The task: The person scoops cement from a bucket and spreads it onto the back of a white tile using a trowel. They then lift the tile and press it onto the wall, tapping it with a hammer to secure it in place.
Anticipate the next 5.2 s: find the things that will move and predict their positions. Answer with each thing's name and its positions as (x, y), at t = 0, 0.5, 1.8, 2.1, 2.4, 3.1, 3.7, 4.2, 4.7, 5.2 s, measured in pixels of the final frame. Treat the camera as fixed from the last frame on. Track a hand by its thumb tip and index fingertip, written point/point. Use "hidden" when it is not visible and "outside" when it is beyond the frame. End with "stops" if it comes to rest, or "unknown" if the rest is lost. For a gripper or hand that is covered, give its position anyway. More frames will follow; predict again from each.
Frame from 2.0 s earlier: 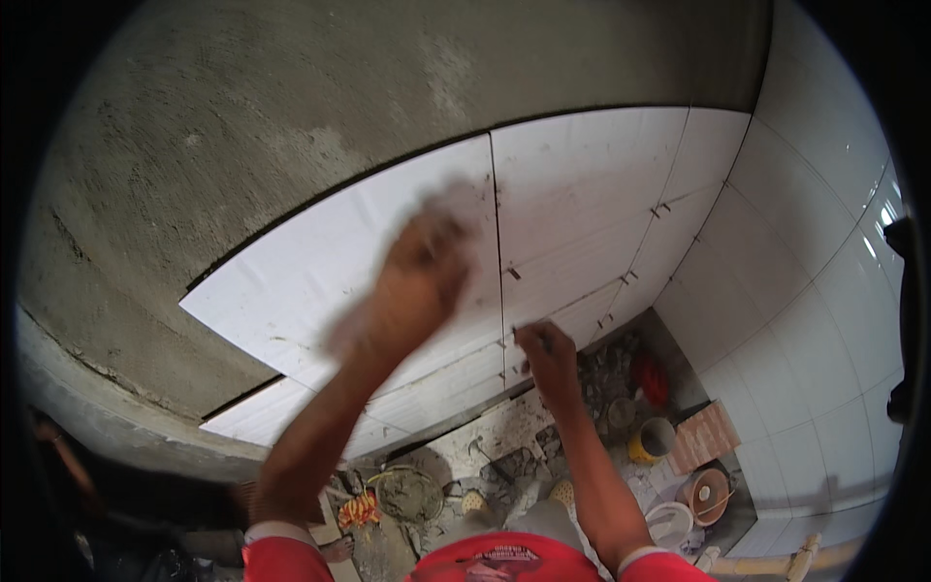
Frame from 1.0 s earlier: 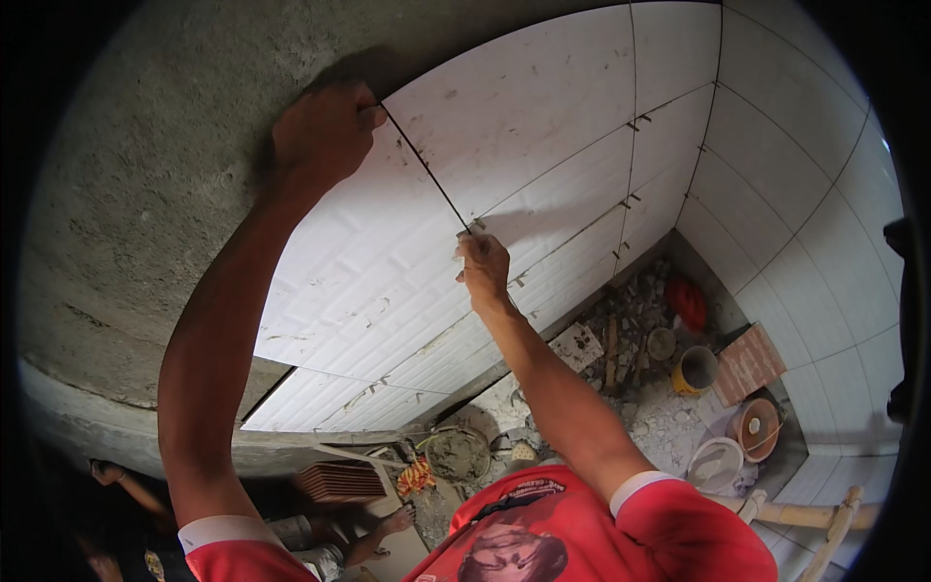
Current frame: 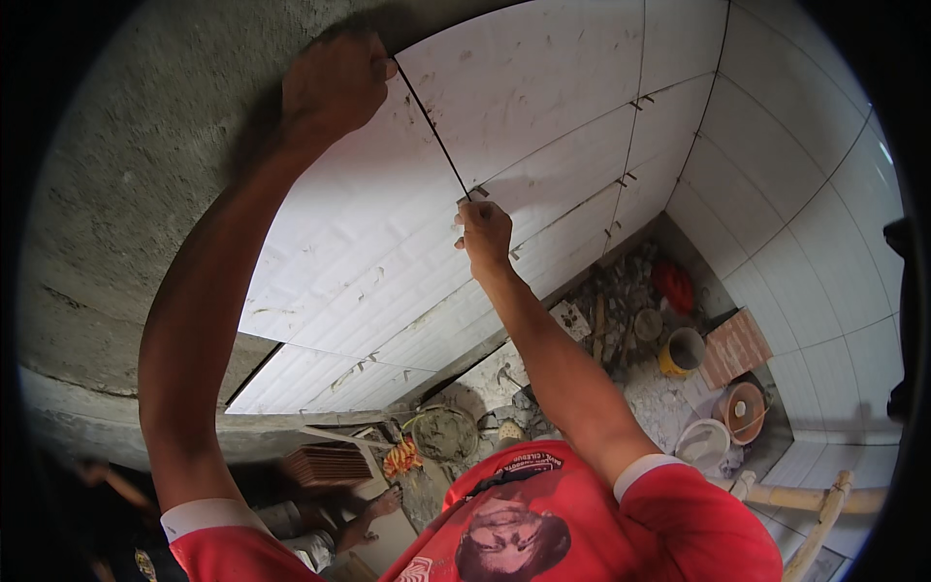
large white wall tile: (356, 218) (354, 213) (305, 226) stops
small tile spacer: hidden hidden hidden (414, 341) (405, 351) (411, 357) (346, 353) (301, 338) stops
left hand: (384, 63)/(373, 65) (382, 56)/(368, 65) (433, 332)/(443, 333) (424, 342)/(437, 345) (416, 349)/(433, 350) (419, 358)/(426, 354) (354, 352)/(358, 348) (214, 304)/(217, 302) stops
right hand: (463, 204)/(460, 212) (461, 204)/(458, 211) (434, 321)/(434, 301) (436, 337)/(432, 328) (440, 349)/(422, 344) (429, 350)/(431, 342) (361, 334)/(362, 333) (312, 333)/(314, 335) stops

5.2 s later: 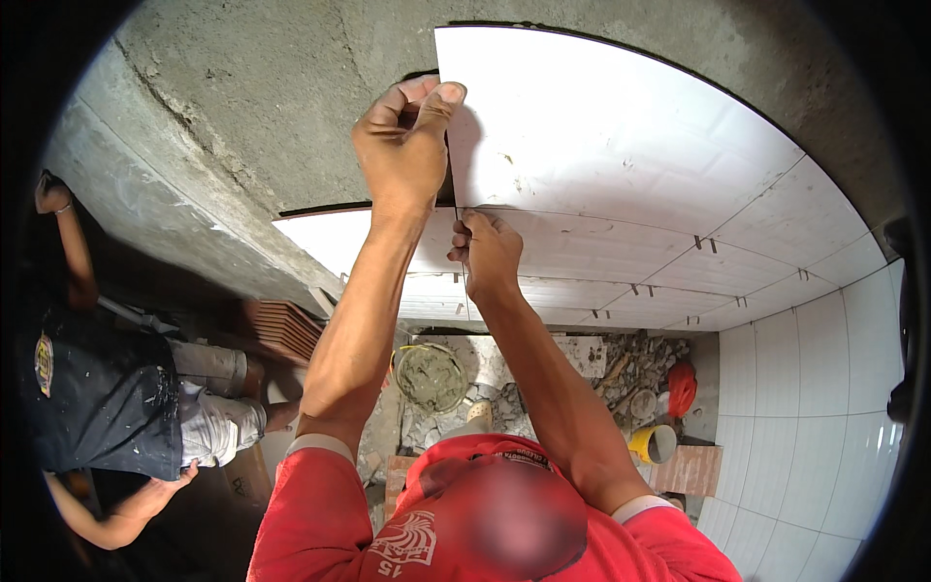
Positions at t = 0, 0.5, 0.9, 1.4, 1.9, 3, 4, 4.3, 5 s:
wooden-handled hammer: hidden hidden hidden hidden hidden (711, 400) (612, 416) (589, 421) (693, 342)
large white wall tile: (604, 134) (609, 132) (608, 135) (630, 140) (623, 135) (612, 132) stops
left hand: (455, 88)/(450, 91) (455, 88)/(446, 91) (454, 89)/(447, 96) (433, 96)/(428, 106) (402, 97)/(405, 101) (481, 277)/(464, 273) (438, 428)/(430, 431) (494, 419)/(487, 419) (704, 322)/(690, 322)
right hand: (467, 212)/(464, 216) (466, 209)/(462, 214) (463, 211)/(463, 213) (503, 249)/(492, 258) (727, 242)/(723, 236) (737, 332)/(742, 317) (596, 420)/(604, 430) (581, 426)/(584, 432) (726, 424)/(701, 377)

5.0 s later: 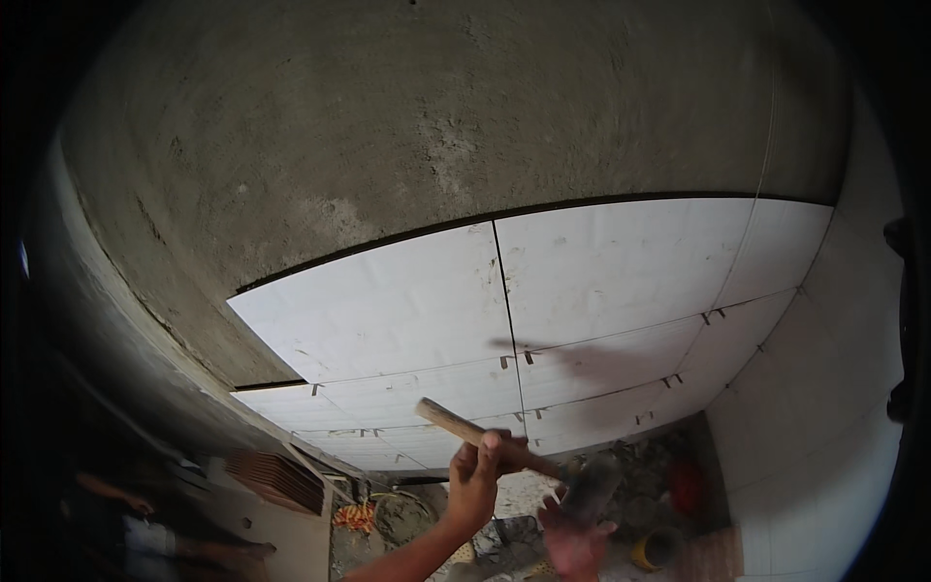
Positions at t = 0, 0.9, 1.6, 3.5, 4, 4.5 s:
wooden-handled hammer: (521, 457) (370, 180) (407, 174) (590, 409) (645, 548) hidden
large white wall tile: (386, 303) (401, 301) (408, 297) (400, 305) (406, 306) (414, 328)
left hand: (493, 438)/(508, 439) (352, 268)/(358, 244) (344, 263)/(355, 244) (352, 255)/(351, 245) (347, 243)/(343, 237) (397, 278)/(388, 275)
right hand: (616, 528)/(582, 485) outside (371, 27)/(391, 2) (577, 166)/(595, 152) (632, 564)/(641, 557) outside

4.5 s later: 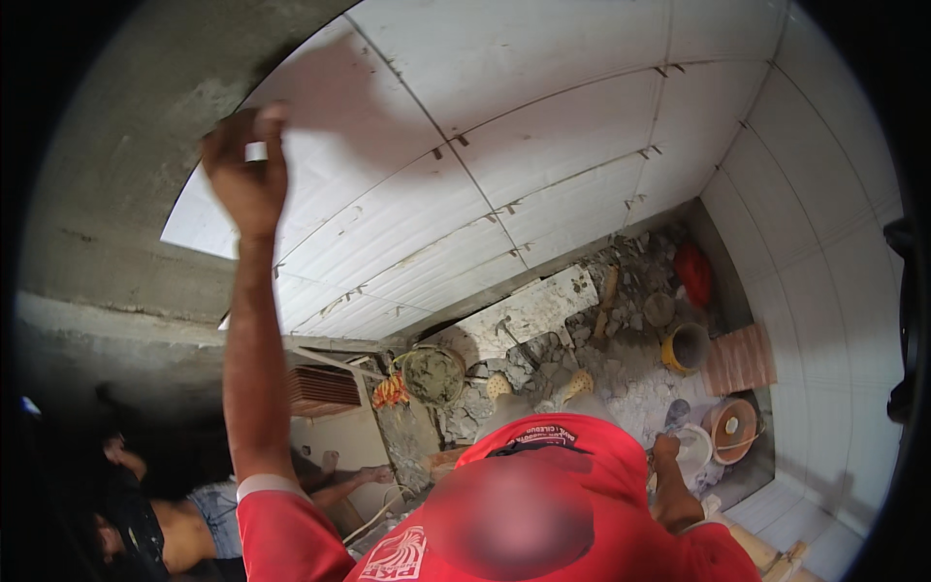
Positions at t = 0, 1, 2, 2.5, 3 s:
large white wall tile: (317, 153) (274, 192) (246, 236) (235, 236) (243, 195)
left hand: (278, 115)/(272, 118) (245, 167)/(196, 165) (184, 198)/(185, 185) (184, 203)/(180, 192) (251, 182)/(229, 150)
right hand: (659, 434)/(660, 437) (656, 370)/(666, 355) unknown

